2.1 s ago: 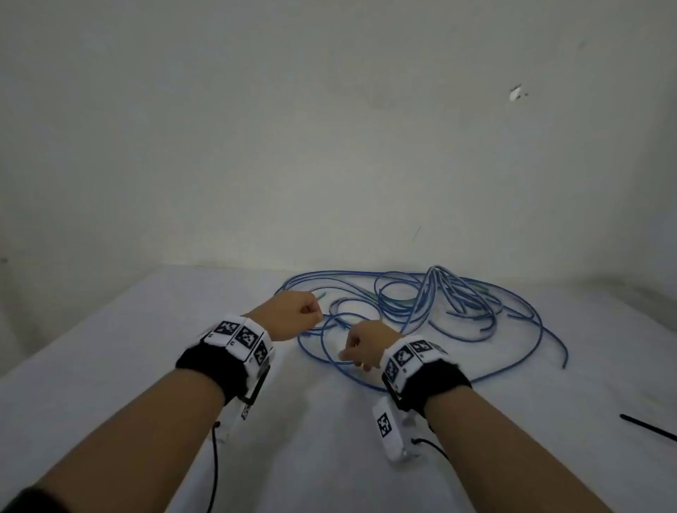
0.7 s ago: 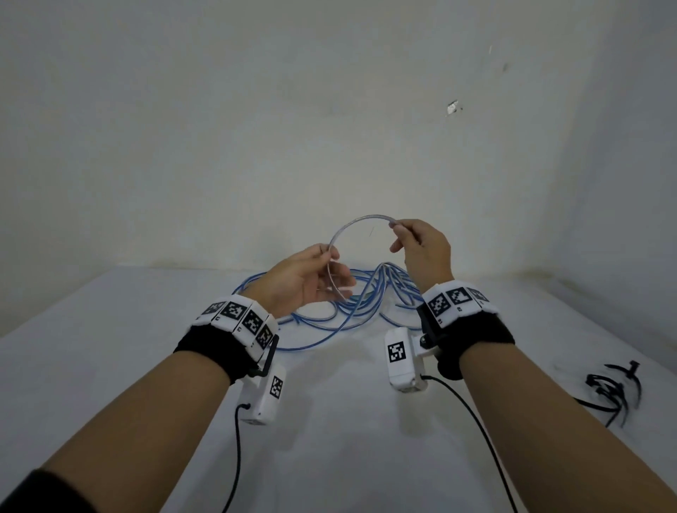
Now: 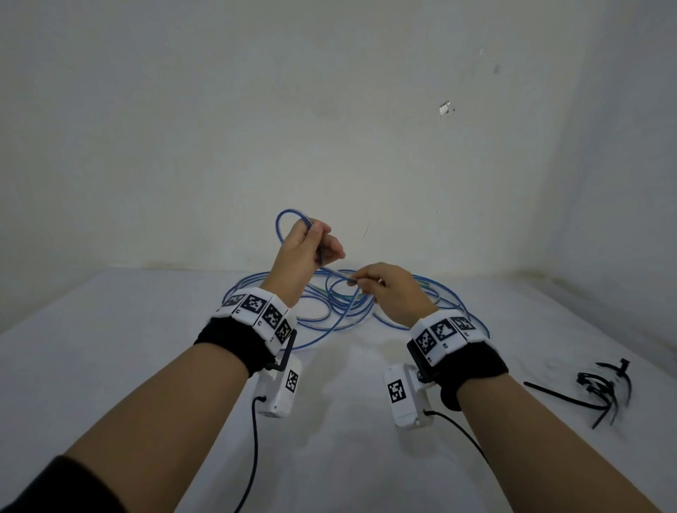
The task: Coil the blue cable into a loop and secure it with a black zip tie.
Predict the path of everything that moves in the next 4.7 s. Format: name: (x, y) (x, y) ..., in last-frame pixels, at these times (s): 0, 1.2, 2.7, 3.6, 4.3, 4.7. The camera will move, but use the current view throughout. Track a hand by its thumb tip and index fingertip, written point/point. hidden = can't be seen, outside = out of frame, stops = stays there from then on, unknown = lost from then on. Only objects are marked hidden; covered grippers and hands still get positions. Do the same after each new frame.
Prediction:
blue cable: (317, 254) (338, 279) (323, 249) (351, 284) (345, 282) (341, 269)
left hand: (318, 224)/(329, 232) (330, 261)/(321, 291) (335, 237)/(343, 256) (350, 270)/(347, 292) (340, 256)/(326, 281) (328, 242)/(326, 264)
right hand: (362, 278)/(349, 281) (352, 252)/(356, 267) (350, 286)/(350, 286) (365, 269)/(362, 269) (360, 252)/(363, 269) (379, 252)/(379, 254)

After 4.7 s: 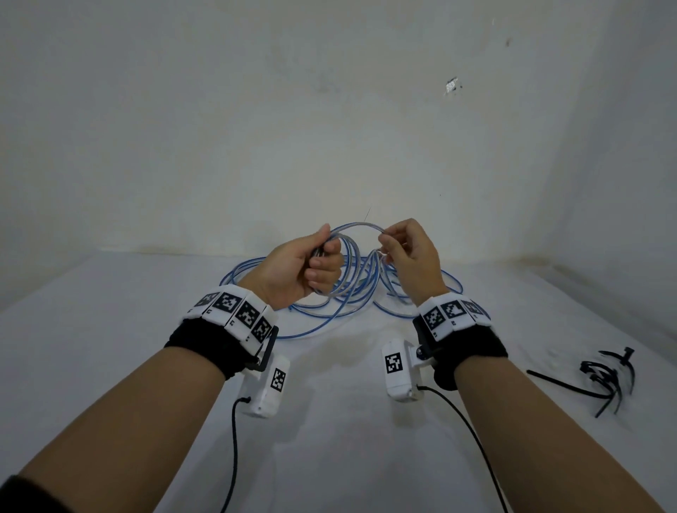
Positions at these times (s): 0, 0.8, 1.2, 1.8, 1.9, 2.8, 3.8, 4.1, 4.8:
blue cable: (344, 254) (320, 234) (335, 253) (344, 275) (349, 272) (335, 252) (341, 260) (352, 278) (360, 281)
left hand: (330, 225)/(328, 249) (313, 198)/(333, 221) (348, 243)/(348, 265) (339, 252)/(333, 285) (346, 251)/(343, 290) (313, 219)/(325, 239) (307, 219)/(330, 254) (321, 214)/(342, 272) (298, 233)/(341, 262)
right hand: (384, 236)/(384, 239) (347, 269)/(339, 265) (346, 284)/(363, 268) (361, 261)/(351, 264) (366, 247)/(356, 253) (361, 279)/(364, 274) (367, 262)/(374, 254) (358, 259)/(347, 254) (379, 256)/(373, 258)

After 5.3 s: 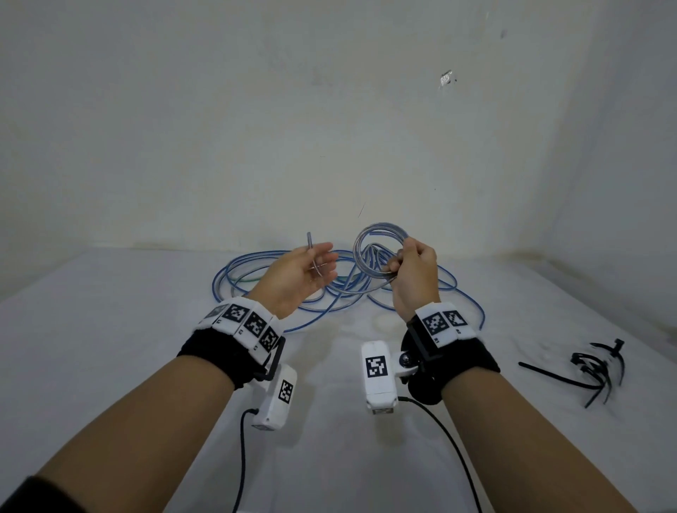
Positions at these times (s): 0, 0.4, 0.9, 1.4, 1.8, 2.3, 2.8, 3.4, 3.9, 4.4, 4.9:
blue cable: (380, 251) (349, 266) (363, 276) (424, 291) (492, 300) (499, 298) (463, 289) (371, 276) (345, 279) (327, 279) (332, 293)
black zip tie: (560, 378) (560, 378) (560, 378) (560, 378) (560, 378) (557, 373) (538, 277) (406, 249) (374, 227) (353, 238) (349, 238)
left hand: (314, 250)/(332, 248) (329, 238)/(342, 234) (349, 245)/(364, 263) (418, 253)/(433, 279) (480, 268)/(495, 285) (484, 266)/(502, 286) (452, 261)/(466, 277) (357, 251)/(371, 264) (331, 252)/(348, 268) (315, 249)/(317, 252) (327, 256)/(325, 261)
right hand: (408, 241)/(403, 241) (371, 242)/(366, 243) (380, 245)/(370, 230) (438, 253)/(433, 259) (529, 279)/(520, 289) (587, 371)/(604, 370) (525, 303)/(532, 297) (412, 272)/(398, 265) (376, 251)/(366, 256) (345, 260)/(346, 261) (341, 261)/(336, 255)

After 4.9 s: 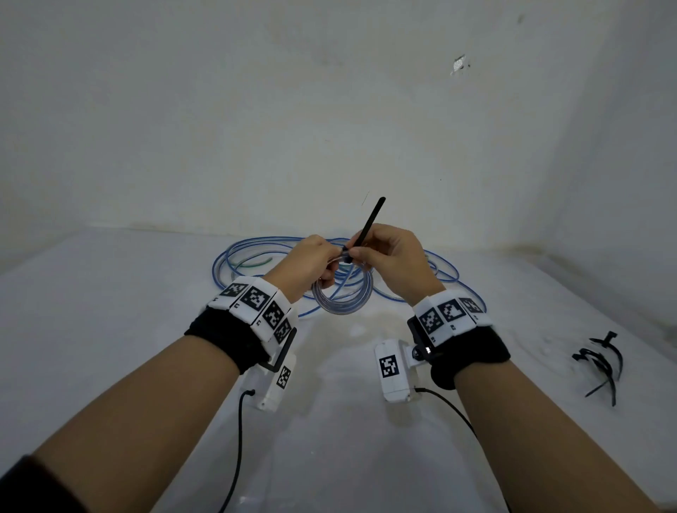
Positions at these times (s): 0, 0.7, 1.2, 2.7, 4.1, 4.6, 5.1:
blue cable: (343, 285) (351, 287) (351, 269) (353, 271) (362, 290) stops
black zip tie: (366, 230) (376, 231) (371, 244) (363, 251) (384, 249) (382, 242) (378, 246)
left hand: (338, 247)/(337, 252) (343, 252)/(350, 261) (349, 233)/(353, 240) (350, 232)/(355, 239) (367, 259)/(367, 270) (368, 254)/(372, 259) (368, 254)/(370, 259)
right hand: (353, 252)/(349, 246) (371, 236)/(362, 242) (372, 235)/(377, 241) (370, 243)/(365, 254) (379, 244)/(381, 249) (376, 240)/(378, 248) (373, 240)/(373, 248)

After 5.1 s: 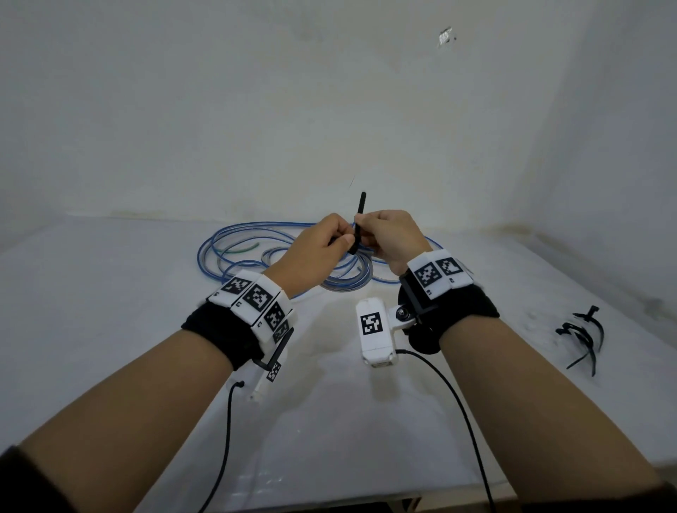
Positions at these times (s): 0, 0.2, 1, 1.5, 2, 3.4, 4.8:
blue cable: (347, 265) (346, 266) (323, 235) (235, 237) (89, 235) hidden (101, 258)
black zip tie: (359, 224) (356, 223) (316, 200) (229, 190) (77, 199) (113, 235) (113, 235)
blue cable: (291, 254) (291, 254) (291, 254) (291, 254) (291, 254) (233, 225) (297, 159)
left hand: (350, 233)/(352, 238) (349, 233)/(350, 238) (303, 194)/(300, 215) (218, 208)/(226, 206) (70, 229)/(70, 233) (190, 229)/(179, 237) (287, 160)/(291, 177)
right hand: (355, 220)/(355, 228) (355, 223)/(352, 232) (328, 204)/(322, 222) (259, 215)/(260, 231) (105, 234)/(108, 244) (291, 304)/(296, 300) (331, 161)/(328, 155)

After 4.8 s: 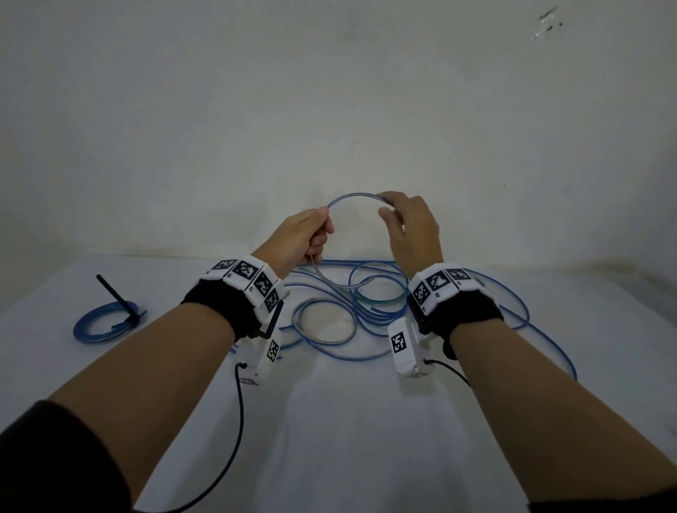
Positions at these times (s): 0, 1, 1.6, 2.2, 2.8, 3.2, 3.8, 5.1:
blue cable: (349, 264) (363, 226) (331, 283) (342, 289) (336, 262) (361, 235) (331, 224) (312, 251)
left hand: (326, 207)/(331, 231) (360, 193)/(378, 183) (343, 264)/(339, 286) (354, 286)/(339, 320) (320, 234)/(336, 283) (356, 236)/(341, 301) (291, 178)/(312, 225) (327, 249)/(317, 270)
right hand: (384, 206)/(379, 196) (390, 271)/(380, 251) (385, 311)/(386, 300) (365, 275)/(361, 283) (388, 263)/(378, 259) (404, 213)/(396, 204) (392, 274)/(396, 263) (398, 286)/(391, 286)

